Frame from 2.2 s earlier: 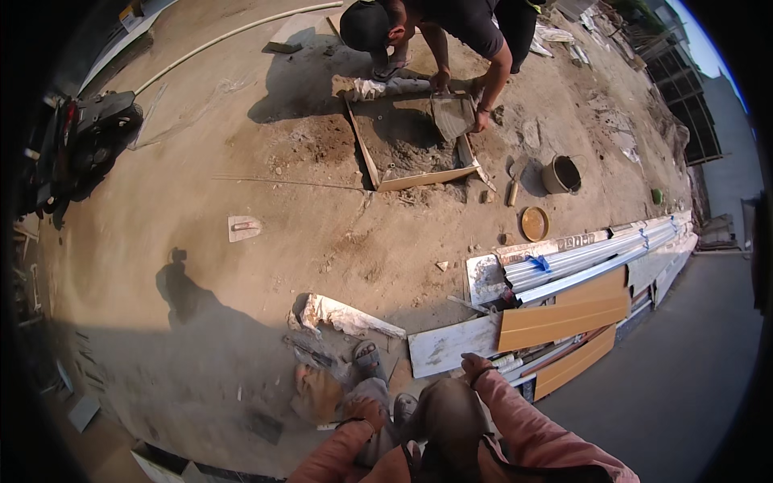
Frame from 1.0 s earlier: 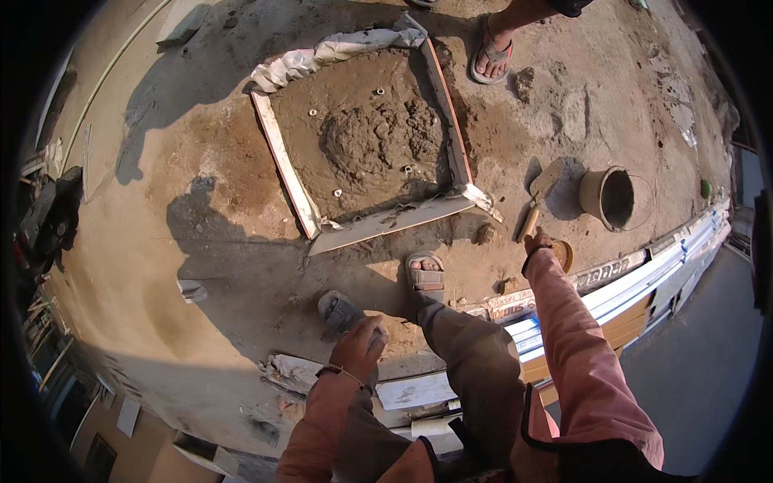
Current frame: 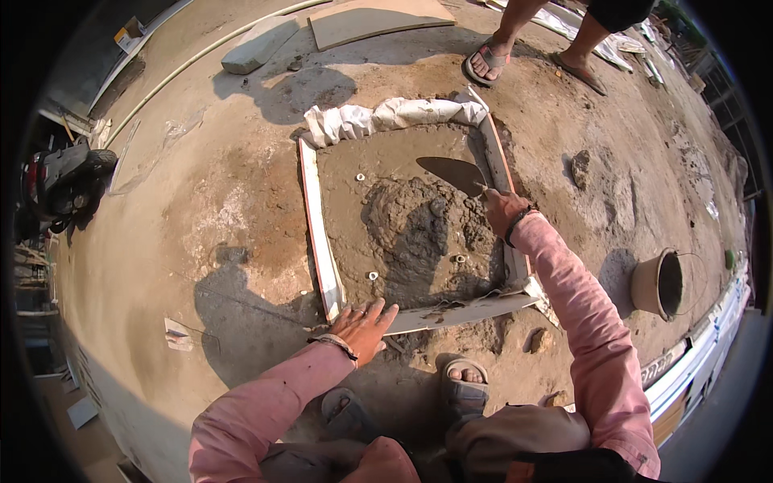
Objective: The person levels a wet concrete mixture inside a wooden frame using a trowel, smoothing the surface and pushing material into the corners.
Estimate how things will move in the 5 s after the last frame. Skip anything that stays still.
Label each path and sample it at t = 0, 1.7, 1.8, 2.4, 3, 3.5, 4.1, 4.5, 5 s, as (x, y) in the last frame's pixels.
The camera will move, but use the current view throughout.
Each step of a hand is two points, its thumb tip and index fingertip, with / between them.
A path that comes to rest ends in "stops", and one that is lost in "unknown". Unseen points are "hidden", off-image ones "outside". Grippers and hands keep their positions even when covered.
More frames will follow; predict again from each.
pointed metal trowel with wooden handle: (459, 175) (478, 198) (476, 195) (401, 212) (405, 225) (398, 208) (430, 258) (440, 285) (442, 271)
left hand: (384, 344)/(392, 306) (382, 341)/(383, 314) (383, 341)/(383, 314) (382, 297)/(377, 278) (381, 299)/(377, 285) (388, 297)/(379, 280) (385, 301)/(377, 285) (380, 301)/(373, 290) (375, 300)/(372, 280)
right hand: (493, 208)/(491, 195) (507, 225)/(505, 216) (504, 225)/(500, 215) (434, 239)/(433, 229) (451, 253)/(441, 234) (445, 222)/(437, 216) (472, 274)/(461, 262) (473, 286)/(461, 275) (484, 284)/(474, 270)

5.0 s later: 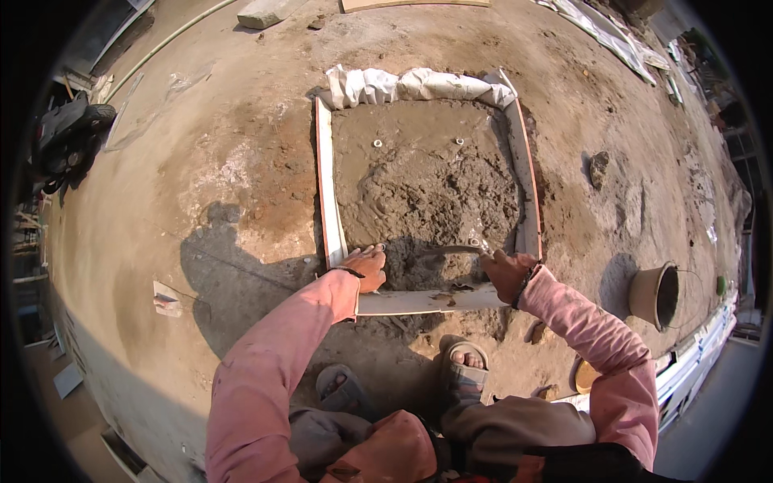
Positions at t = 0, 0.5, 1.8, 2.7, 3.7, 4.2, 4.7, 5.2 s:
pointed metal trowel with wooden handle: (457, 251) (447, 202) (489, 224) (393, 192) (388, 191) (380, 211) (400, 222) (407, 220)
left hand: (382, 274)/(379, 253) (379, 268)/(381, 252) (376, 268)/(383, 248) (375, 270)/(378, 252) (376, 271)/(382, 252) (376, 273)/(361, 271) (383, 275)/(374, 255) (390, 269)/(377, 253)
right hand: (499, 270)/(490, 254) (488, 236)/(477, 215) (530, 254)/(519, 239) (436, 226)/(430, 214) (429, 227)/(419, 210) (428, 246)/(419, 234) (449, 254)/(436, 240) (459, 255)/(445, 237)

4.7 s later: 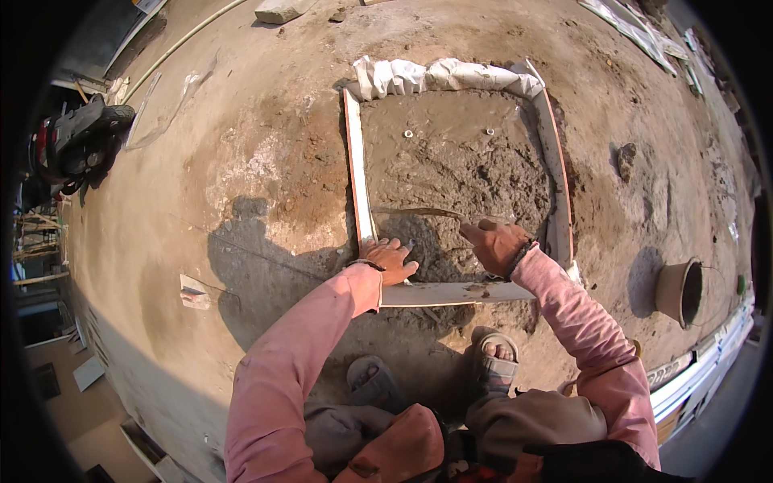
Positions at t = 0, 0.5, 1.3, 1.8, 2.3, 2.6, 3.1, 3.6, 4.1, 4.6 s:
pointed metal trowel with wooden handle: (432, 213) (439, 211) (447, 212) (456, 220) (461, 235) (457, 234) (439, 256) (440, 180) (407, 222) (404, 194)
left hand: (414, 267)/(405, 246) (421, 261)/(408, 244) (435, 262)/(414, 240) (435, 264)/(414, 241) (432, 264)/(413, 240) (412, 258)/(413, 242) (400, 253)/(409, 243) (409, 260)/(415, 241) (419, 261)/(415, 252) (392, 301)/(396, 295)
right hand: (481, 245)/(468, 231) (491, 246)/(477, 228) (497, 249)/(484, 228) (499, 252)/(487, 236) (507, 265)/(497, 252) (512, 268)/(499, 256) (481, 281)/(473, 265) (486, 214)/(473, 196) (439, 234)/(438, 231) (446, 209)/(443, 204)

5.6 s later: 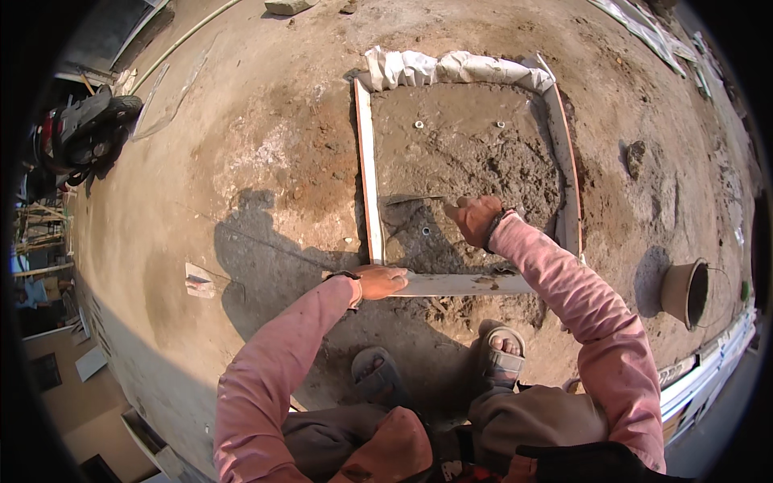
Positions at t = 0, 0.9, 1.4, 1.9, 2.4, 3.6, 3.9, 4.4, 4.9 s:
pointed metal trowel with wooden handle: (418, 200) (441, 218) (422, 241) (409, 211) (418, 173) (449, 144) (427, 176) (448, 154) (457, 151)
loose white formwork board: (469, 284) (469, 284) (476, 285) (478, 285) (481, 284) stops
left hand: (408, 283)/(404, 271) (410, 281)/(407, 268) (413, 289)/(404, 288) stops
right hand: (465, 224)/(455, 214) (482, 232)/(475, 224) (473, 237)/(466, 233) (466, 200)/(460, 196) (461, 173)/(455, 169) (483, 159)/(482, 156) (476, 177)/(474, 171) (478, 189)/(476, 179) (512, 159)/(508, 155)

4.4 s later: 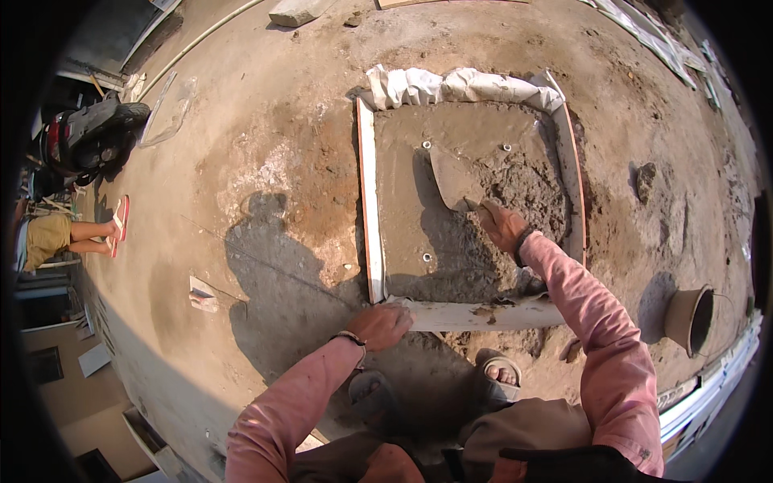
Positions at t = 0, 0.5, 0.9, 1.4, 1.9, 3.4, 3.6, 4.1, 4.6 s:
pointed metal trowel with wooden handle: (452, 179) (462, 175) (477, 130) (512, 201) (572, 178) (562, 257) (560, 270) (563, 197) (556, 207)
right hand: (481, 216)/(480, 206) (518, 185)/(514, 179) (506, 150)/(509, 149) (558, 237)/(550, 220) (583, 221)/(584, 211) (592, 280)/(593, 276) (587, 288)/(587, 285) (588, 241)/(588, 230) (587, 245)/(585, 239)

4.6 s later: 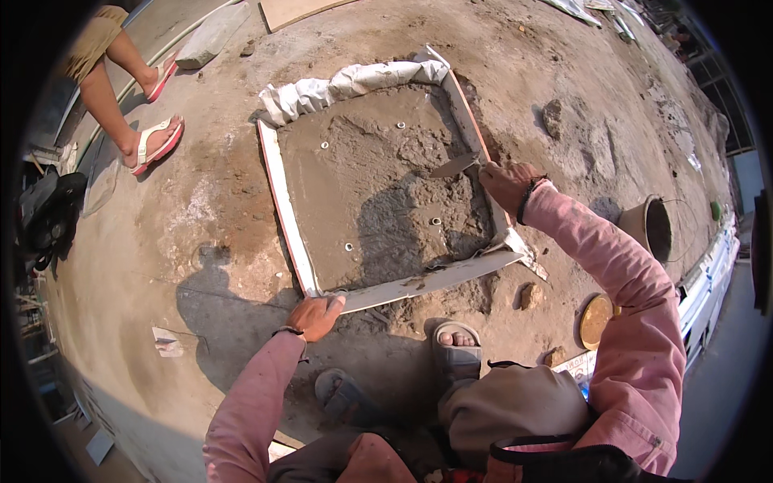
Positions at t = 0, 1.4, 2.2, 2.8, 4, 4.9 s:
pointed metal trowel with wooden handle: (458, 165) (466, 227) (478, 183) (488, 221) (474, 208) (460, 188)
left hand: (342, 299)/(336, 305) (342, 299)/(335, 306) (452, 246)/(440, 222) (453, 251)/(442, 227) (382, 256)/(360, 246) (388, 257)/(365, 241)
right hand: (499, 191)/(497, 186) (516, 242)/(512, 238) (524, 217)/(519, 200) (525, 222)/(525, 223) (524, 218)/(517, 215) (509, 205)/(503, 201)

